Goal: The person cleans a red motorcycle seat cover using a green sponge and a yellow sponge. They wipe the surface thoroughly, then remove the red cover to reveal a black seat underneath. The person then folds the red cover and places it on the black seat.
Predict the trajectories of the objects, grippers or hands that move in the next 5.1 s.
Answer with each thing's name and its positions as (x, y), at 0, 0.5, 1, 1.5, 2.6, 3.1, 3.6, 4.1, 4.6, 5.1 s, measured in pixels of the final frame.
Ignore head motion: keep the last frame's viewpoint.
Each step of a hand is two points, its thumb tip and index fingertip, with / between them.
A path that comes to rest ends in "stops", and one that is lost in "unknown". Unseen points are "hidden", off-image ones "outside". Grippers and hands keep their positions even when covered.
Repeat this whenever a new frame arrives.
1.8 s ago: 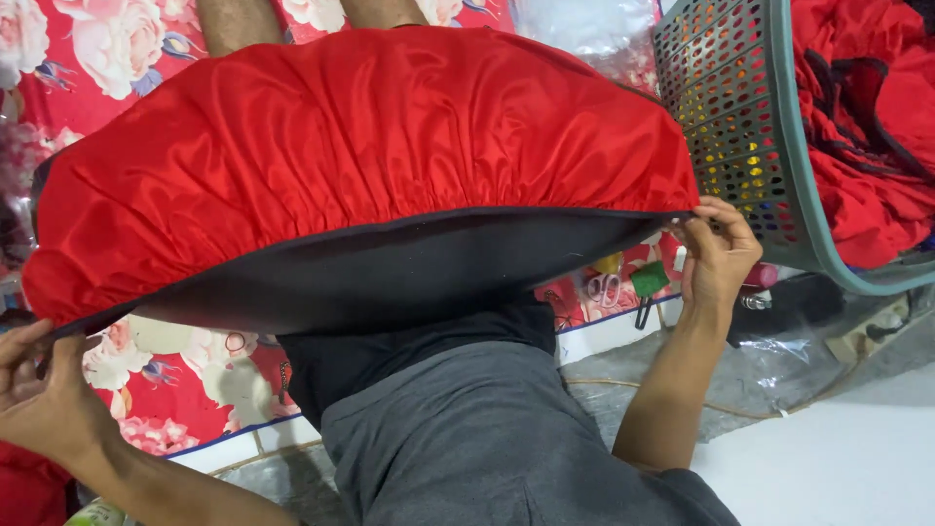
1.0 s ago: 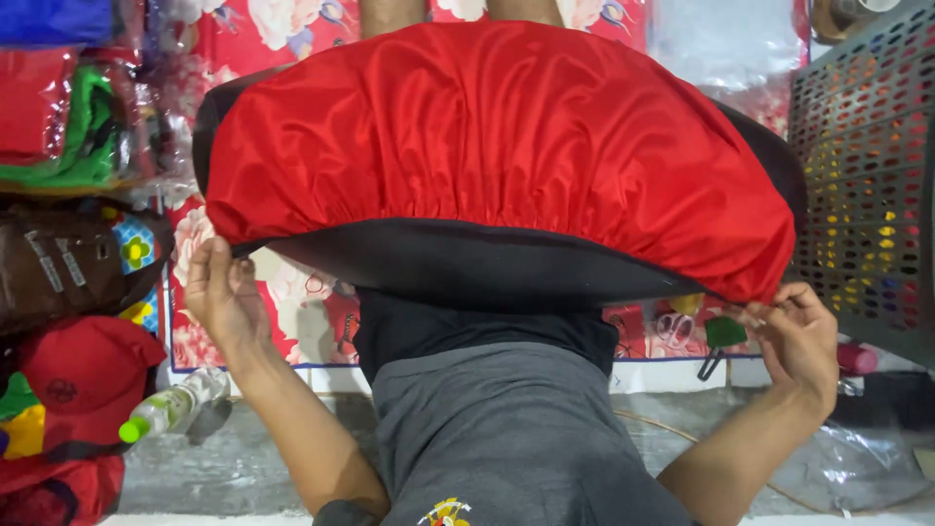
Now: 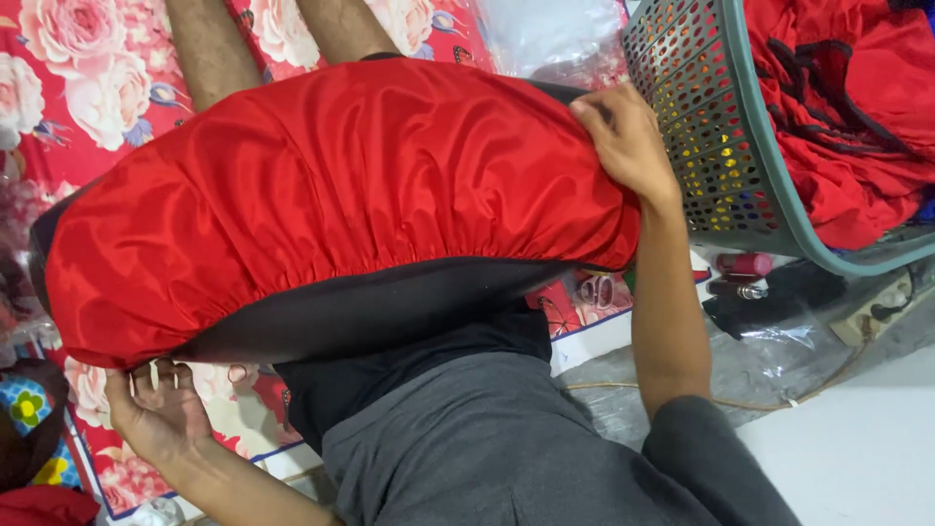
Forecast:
red seat cover with black trim: (343, 187) (348, 189) (362, 190) (369, 184) (342, 187) (265, 216) (255, 225) (232, 229) (201, 227) (204, 224)
left hand: (111, 369)/(124, 353) (111, 363)/(124, 347) (110, 363)/(120, 346) (112, 360)/(120, 343) (81, 411)/(89, 407) outside outside outside outside outside
right hand: (579, 113)/(581, 112) (593, 89)/(595, 113) (626, 122)/(627, 108) (645, 138)/(654, 119) (640, 216)/(647, 199) (587, 192)/(602, 177) (543, 184)/(570, 189) (271, 312)/(251, 310) (251, 292)/(238, 297) (239, 288)/(246, 302)

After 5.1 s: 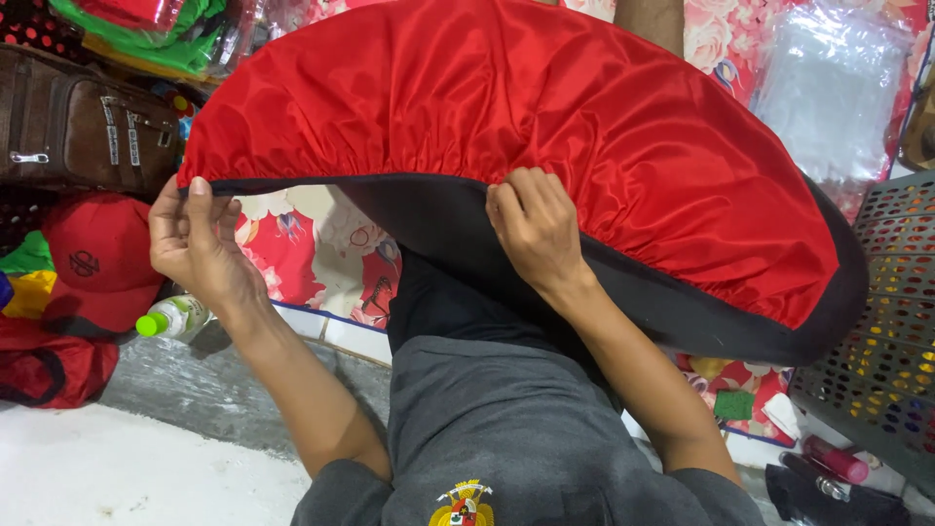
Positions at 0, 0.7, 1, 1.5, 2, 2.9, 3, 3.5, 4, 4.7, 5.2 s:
red seat cover with black trim: (514, 110) (512, 103) (516, 107) (586, 125) (647, 146) (690, 166) (690, 172) (717, 168) (694, 169) (663, 177) (676, 185)
left hand: (192, 184)/(184, 178) (171, 194)/(162, 183) (165, 196)/(152, 185) (308, 43)/outside (784, 292)/(774, 301) (548, 215)/(557, 184) (538, 206)/(543, 191) (555, 192)/(568, 183) (551, 192)/(568, 193) (523, 235)/(511, 219) (526, 78)/(529, 73)
right hand: (497, 180)/(499, 196) (490, 174)/(491, 183) (486, 187)/(492, 192) (491, 205)/(488, 200) (581, 367)/(577, 322) (804, 343)/(821, 347) (794, 335)/(808, 344) (863, 354)/(860, 349) (804, 336)/(814, 344) (808, 315)/(820, 317) (554, 267)/(593, 200)

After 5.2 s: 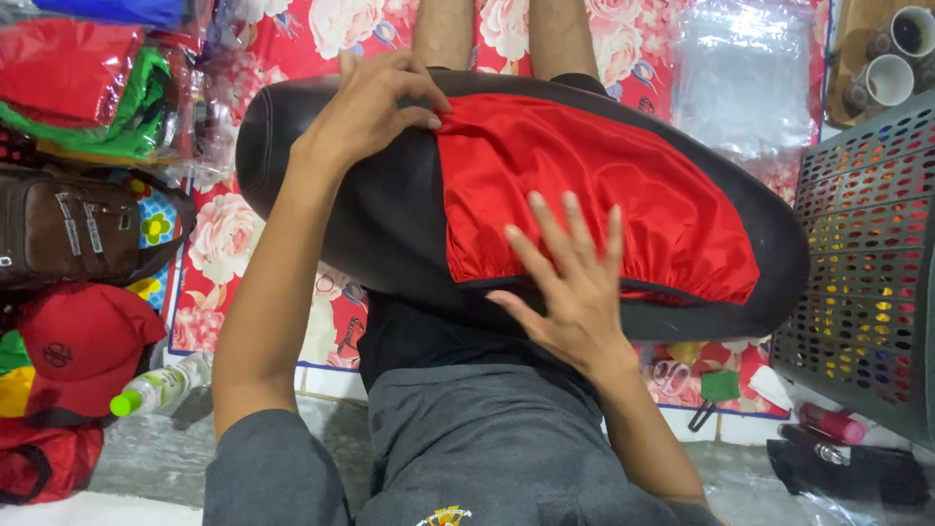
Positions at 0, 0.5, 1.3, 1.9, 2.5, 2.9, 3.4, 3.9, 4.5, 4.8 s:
red seat cover with black trim: (581, 197) (590, 198) (584, 200) (578, 193) (557, 171) (527, 195) (525, 187) (531, 191) (543, 189) (545, 193)
left hand: (435, 122)/(437, 117) (460, 81)/(468, 79) (443, 83)/(442, 89) (438, 93)/(435, 91) (424, 218)/(413, 192) (457, 274)/(442, 258) (450, 273)/(447, 262) (451, 277)/(448, 269) stops
right hand: (489, 291)/(508, 224) (475, 302)/(485, 225) (472, 318)/(465, 248) (470, 306)/(480, 230) (520, 201)/(522, 162) (413, 76)/(447, 80) (416, 72)/(440, 77) (423, 69)/(451, 86) (455, 85)/(454, 76) (457, 81)/(455, 69)

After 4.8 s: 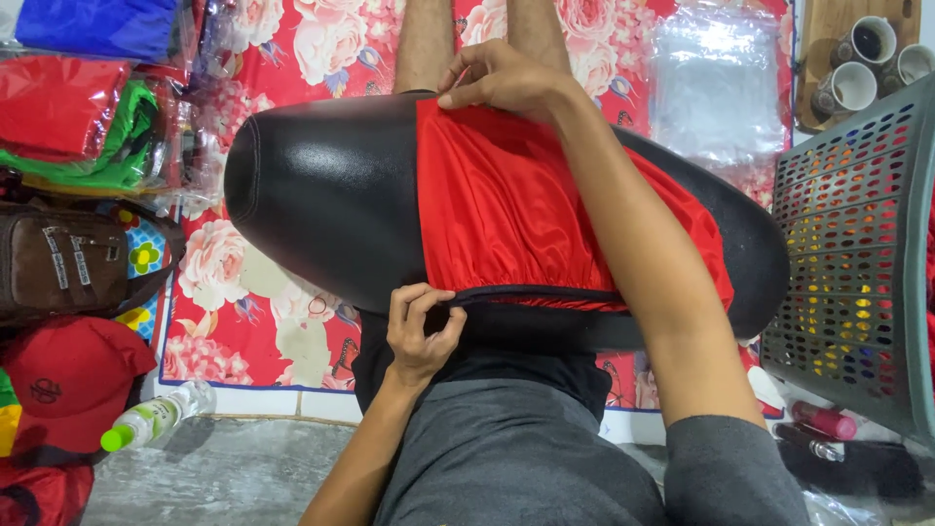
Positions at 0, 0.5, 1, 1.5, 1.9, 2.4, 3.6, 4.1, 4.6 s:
red seat cover with black trim: (541, 207) (566, 206) (571, 212) (571, 215) (577, 212) (571, 222) (567, 232) (564, 226) (563, 223)
left hand: (449, 299)/(444, 291) (454, 298)/(449, 293) (451, 296)/(463, 297) (468, 294)/(471, 291) (473, 288)/(488, 292) (473, 303)/(479, 312) (438, 138)/(434, 126) (439, 131)/(446, 118) (435, 129)/(433, 121)
right hand: (449, 102)/(447, 90) (716, 202)/(749, 178) (729, 325)/(744, 317) (728, 324)/(749, 306) (720, 318)/(725, 311) (749, 315)/(756, 320) (713, 313)/(744, 300) (715, 312)/(740, 299) (712, 311)/(737, 299)

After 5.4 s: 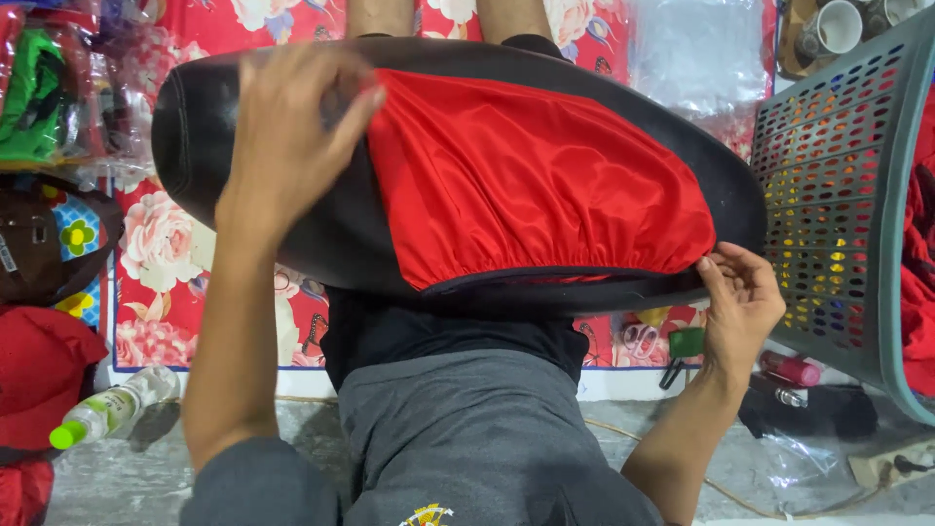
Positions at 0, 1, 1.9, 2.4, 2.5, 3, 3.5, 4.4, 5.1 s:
red seat cover with black trim: (529, 183) (526, 170) (445, 185) (450, 182) (449, 182) (449, 186) (454, 179) (442, 184) (458, 186)
left hand: (374, 99)/(362, 95) (428, 273)/(418, 273) (314, 127)/(275, 130) (317, 124)/(286, 95) (320, 115)/(286, 97) (315, 97)/(288, 82) (407, 229)/(386, 242) (379, 229)/(353, 215) (425, 330)/(453, 304)
right hand: (703, 263)/(723, 248) (698, 278)/(707, 271) (497, 383)/(510, 320) (484, 382)/(483, 354) (483, 383)/(484, 355) (468, 387)/(464, 356) (448, 389)/(454, 344) (439, 392)/(442, 355) (492, 432)/(476, 376)

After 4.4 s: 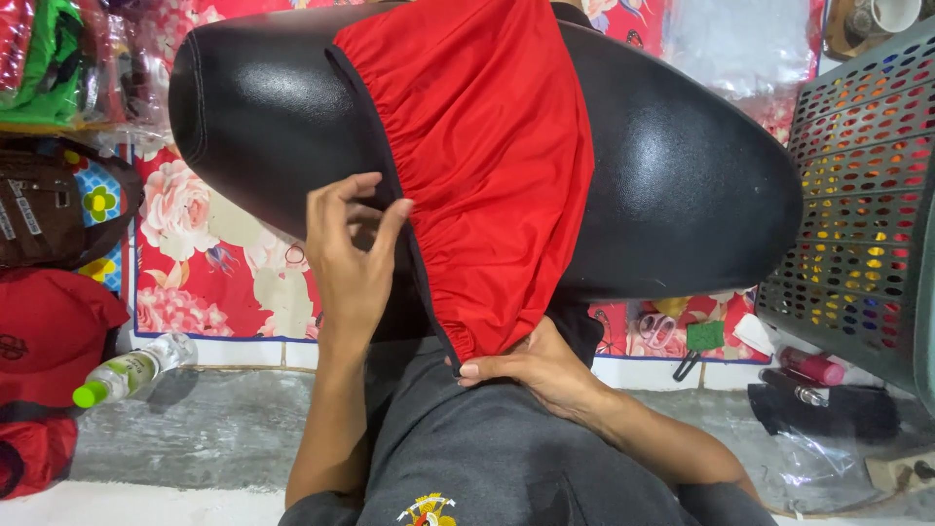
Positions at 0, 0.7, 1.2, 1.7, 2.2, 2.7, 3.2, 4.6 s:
red seat cover with black trim: (479, 161) (496, 163) (494, 162) (487, 167) (496, 164) (494, 156) (490, 157) (499, 153)
left hand: (412, 205)/(387, 188) (453, 311)/(484, 286) (450, 316)/(495, 301) (456, 317)/(464, 314) (447, 215)/(439, 221) (447, 201)/(426, 182) (433, 284)/(401, 242) (472, 235)/(475, 205)
right hand: (464, 375)/(467, 337) (520, 418)/(504, 361) (547, 311)/(528, 277) (542, 319)/(528, 306) (517, 226)/(511, 209) (516, 179)/(511, 182) (528, 169)/(516, 178) (517, 192)/(521, 161)

